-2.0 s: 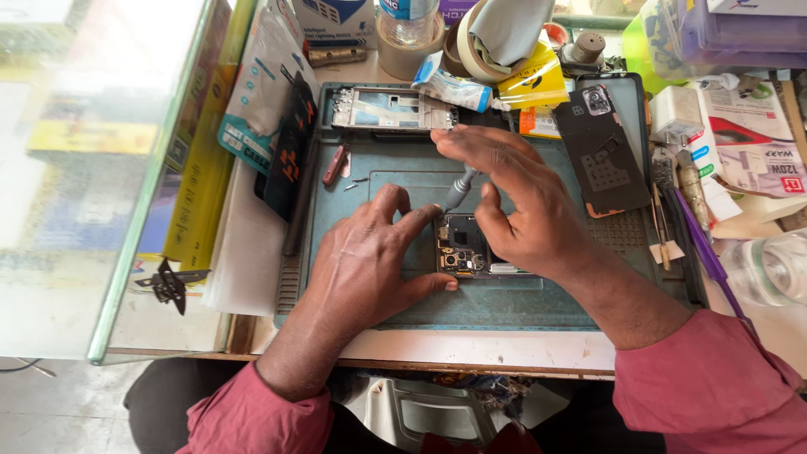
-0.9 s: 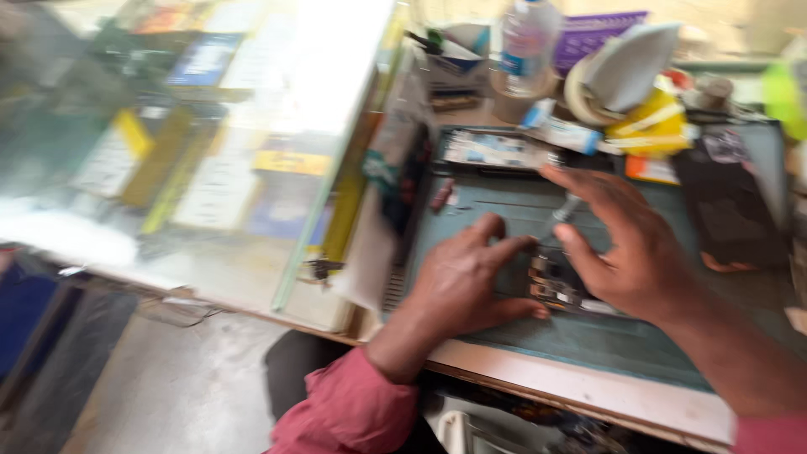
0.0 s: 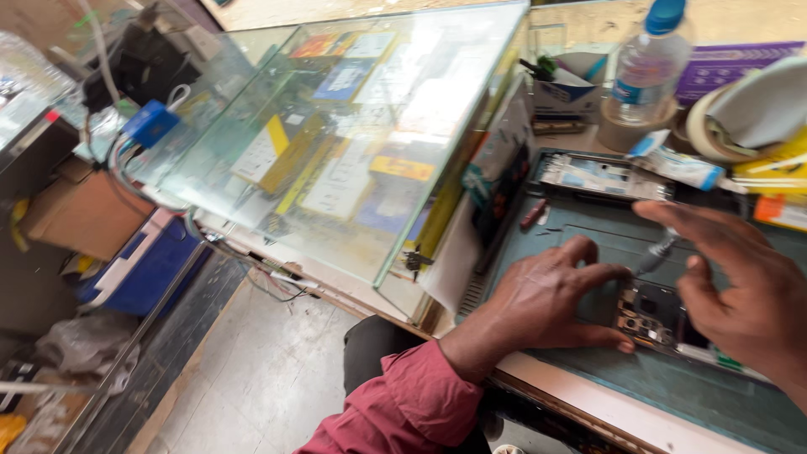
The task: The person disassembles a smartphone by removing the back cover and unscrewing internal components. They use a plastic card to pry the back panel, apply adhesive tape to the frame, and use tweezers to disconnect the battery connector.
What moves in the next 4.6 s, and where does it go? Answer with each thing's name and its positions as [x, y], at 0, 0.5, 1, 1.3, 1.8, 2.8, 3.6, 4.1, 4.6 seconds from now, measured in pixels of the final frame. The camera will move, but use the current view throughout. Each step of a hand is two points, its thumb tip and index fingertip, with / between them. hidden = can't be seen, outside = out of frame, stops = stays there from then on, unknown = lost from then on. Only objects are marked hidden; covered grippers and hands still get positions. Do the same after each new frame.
opened smartphone with exposed battery: [683, 323] [686, 329] [686, 322] [708, 322] [700, 322] [702, 321] [665, 278] [631, 240] [637, 237]
grey precision screwdriver: [656, 253] [668, 247] [671, 245] [747, 225] outside outside outside [771, 267] [740, 261]
left hand: [626, 354]/[629, 275] [625, 344]/[623, 268] [621, 341]/[625, 266] [618, 341]/[623, 267] [616, 344]/[623, 264] [616, 345]/[621, 265] [618, 321]/[596, 254] [598, 280]/[574, 214] [600, 277]/[595, 209]
right hand: [682, 258]/[651, 195] [644, 269]/[656, 208] [652, 256]/[662, 197] [742, 249]/[773, 163] outside/[796, 269] outside outside [741, 261]/[734, 247] [731, 266]/[712, 238]

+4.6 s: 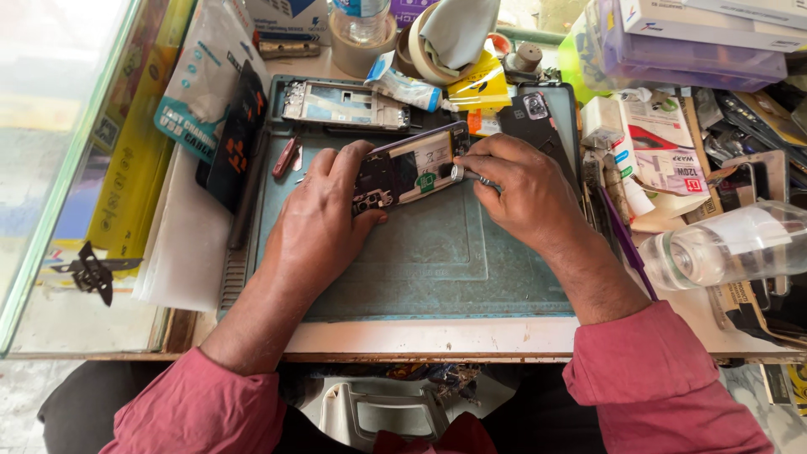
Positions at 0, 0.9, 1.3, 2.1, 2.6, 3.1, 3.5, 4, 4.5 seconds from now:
opened smartphone with exposed battery: [403, 170] [403, 172] [405, 171] [408, 171] [401, 177] [412, 211] [425, 225] [434, 210] [436, 210]
grey precision screwdriver: [482, 178] [501, 172] [496, 178] [518, 159] [499, 164] [492, 165] stops
left hand: [380, 219]/[360, 146] [380, 221]/[364, 147] [381, 219]/[364, 146] [383, 223]/[364, 157] [372, 194]/[369, 147] [359, 190]/[372, 151] [365, 197]/[377, 170] [353, 191]/[362, 193] [350, 193]/[358, 195]
right hand: [476, 183]/[461, 160] [488, 172]/[490, 161] [486, 183]/[486, 170] [496, 160]/[497, 134] [488, 176]/[495, 145] [490, 152]/[496, 141] [472, 222]/[469, 221] [488, 209]/[482, 204] [505, 186]/[490, 195]

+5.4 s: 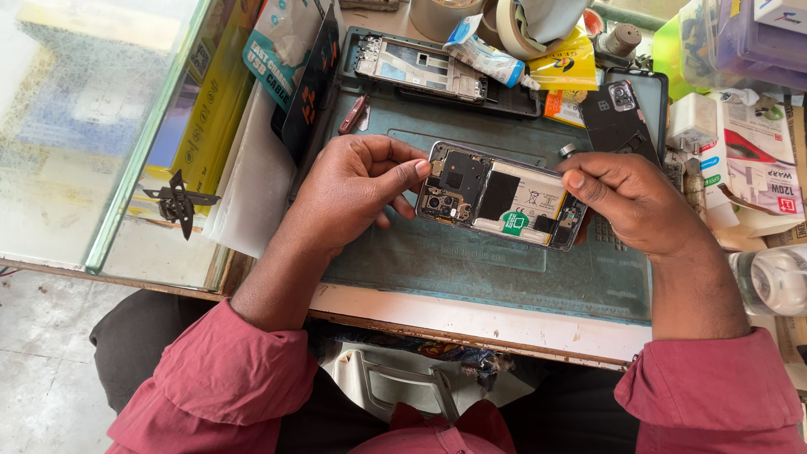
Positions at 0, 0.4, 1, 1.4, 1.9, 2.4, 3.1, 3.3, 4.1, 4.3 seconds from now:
opened smartphone with exposed battery: [501, 197] [494, 191] [499, 196] [510, 185] [507, 189] [508, 181] [506, 163] [504, 160] [500, 168] [501, 169]
left hand: [426, 166]/[428, 164] [420, 164]/[423, 153] [415, 160]/[435, 158] [428, 171]/[432, 170] [421, 161]/[425, 173] [418, 159]/[426, 167] [428, 156]/[438, 124] [429, 169]/[416, 91] [427, 181]/[424, 134] [427, 184]/[426, 143]
right hand: [572, 180]/[548, 181] [551, 217]/[532, 157] [541, 251]/[514, 168] [591, 183]/[529, 214] [553, 219]/[535, 194] [557, 200]/[551, 181] [554, 189]/[554, 157] [553, 187]/[560, 155] [560, 192]/[572, 134] [559, 188]/[564, 141]

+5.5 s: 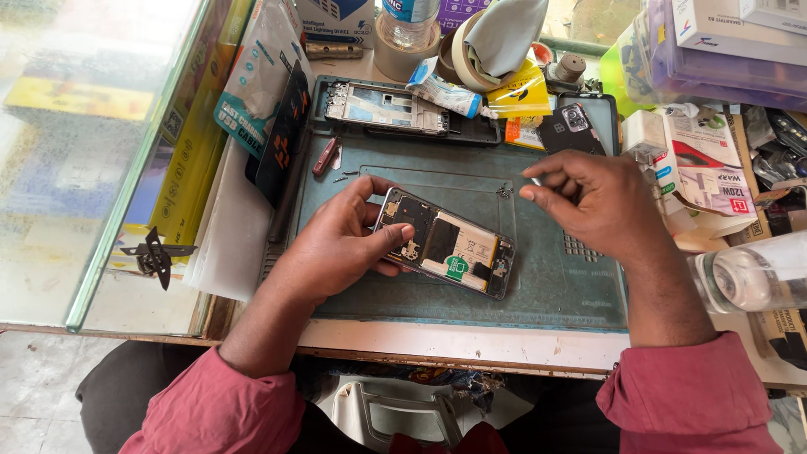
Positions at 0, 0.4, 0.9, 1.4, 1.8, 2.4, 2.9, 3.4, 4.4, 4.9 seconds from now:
opened smartphone with exposed battery: [444, 245] [459, 253] [440, 265] [453, 257] [464, 264] [466, 243] [472, 240] [519, 249] [480, 275] [480, 277]
black plastic card with orange print: [284, 136] [284, 136] [284, 136] [294, 141] [568, 96] [622, 213] [631, 218] [684, 283] [674, 267] [706, 277]
left hand: [410, 227]/[403, 195] [421, 237]/[407, 199] [424, 243]/[412, 226] [416, 297]/[417, 186] [424, 298]/[420, 208] [439, 256]/[403, 221] [459, 250]/[429, 212] [506, 274]/[489, 236] [438, 279]/[434, 251] [453, 291]/[449, 252]
right hand: [529, 196]/[533, 176] [499, 189]/[503, 167] [275, 201]/[243, 157] [327, 138]/[339, 134] [589, 186]/[603, 120] [545, 237]/[536, 225] [556, 239]/[539, 228] [573, 263]/[569, 235] [600, 263]/[605, 250] [590, 270]/[594, 252]

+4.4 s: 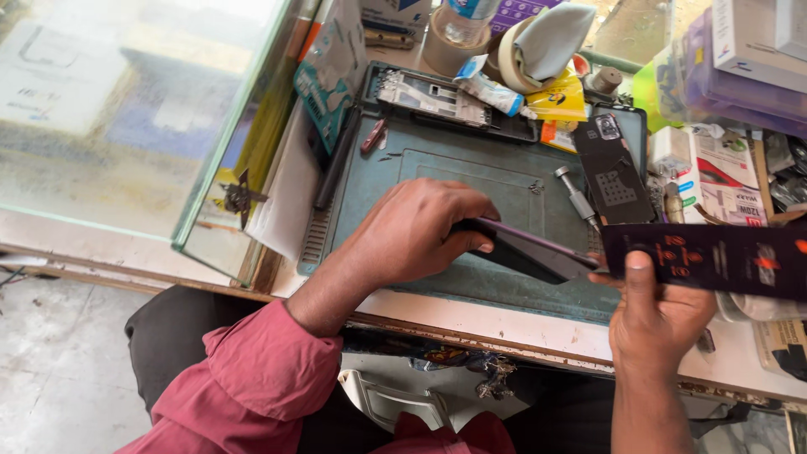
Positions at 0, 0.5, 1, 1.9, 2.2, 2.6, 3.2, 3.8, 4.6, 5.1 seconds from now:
opened smartphone with exposed battery: [527, 248] [527, 251] [537, 253] [509, 241] [506, 243] [506, 241] [509, 243] [507, 241] [508, 233] [499, 232]
black plastic card with orange print: [709, 259] [739, 271] [733, 262] [707, 347] [664, 237] [662, 249] [636, 280] [612, 289] [516, 287] [484, 287]
left hand: [487, 249]/[485, 223] [500, 261]/[499, 226] [514, 266]/[508, 234] [490, 239]/[485, 220] [494, 234]/[489, 221] [496, 230]/[489, 217] [500, 235]/[494, 219] [499, 241]/[493, 223] [504, 245]/[496, 226] [496, 264]/[493, 235]
right hand: [636, 252]/[641, 241] [623, 259]/[628, 243] [605, 268]/[615, 260] [607, 272]/[628, 265] [589, 262]/[602, 250] [587, 264]/[602, 252] [587, 268]/[596, 251] [582, 284]/[594, 254] [592, 297]/[581, 253] [564, 287]/[550, 248]

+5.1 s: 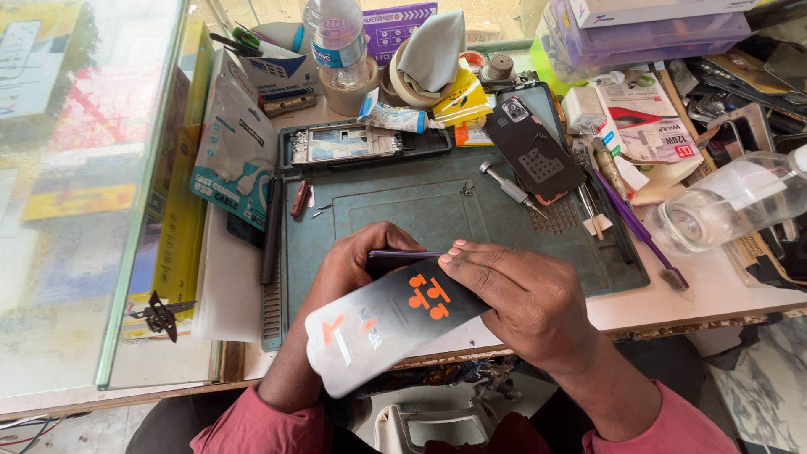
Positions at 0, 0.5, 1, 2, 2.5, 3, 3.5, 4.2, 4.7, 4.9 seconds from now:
opened smartphone with exposed battery: [416, 257] [429, 246] [436, 265] [454, 264] [457, 266] [462, 264] [447, 247] [524, 237] stops
black plastic card with orange print: [393, 322] [447, 317] [449, 356] [552, 285] [564, 339] [494, 338] [570, 238] [598, 301] [581, 198] [592, 194]
left hand: [422, 288]/[413, 261] [434, 258]/[437, 239] [468, 279]/[452, 268] [475, 276]/[458, 260] [466, 270]/[450, 256] [472, 289]/[449, 255] [458, 251]/[444, 223] [528, 257]/[510, 237] [529, 249]/[508, 219] [529, 254]/[514, 224]
right hand: [486, 288]/[450, 262] [486, 280]/[481, 243] [478, 299]/[482, 256] [515, 270]/[515, 240] [535, 305]/[532, 260] [508, 289]/[518, 250] [506, 257]/[517, 244] [570, 281]/[591, 231] [543, 244]/[552, 233] [544, 246]/[553, 238]

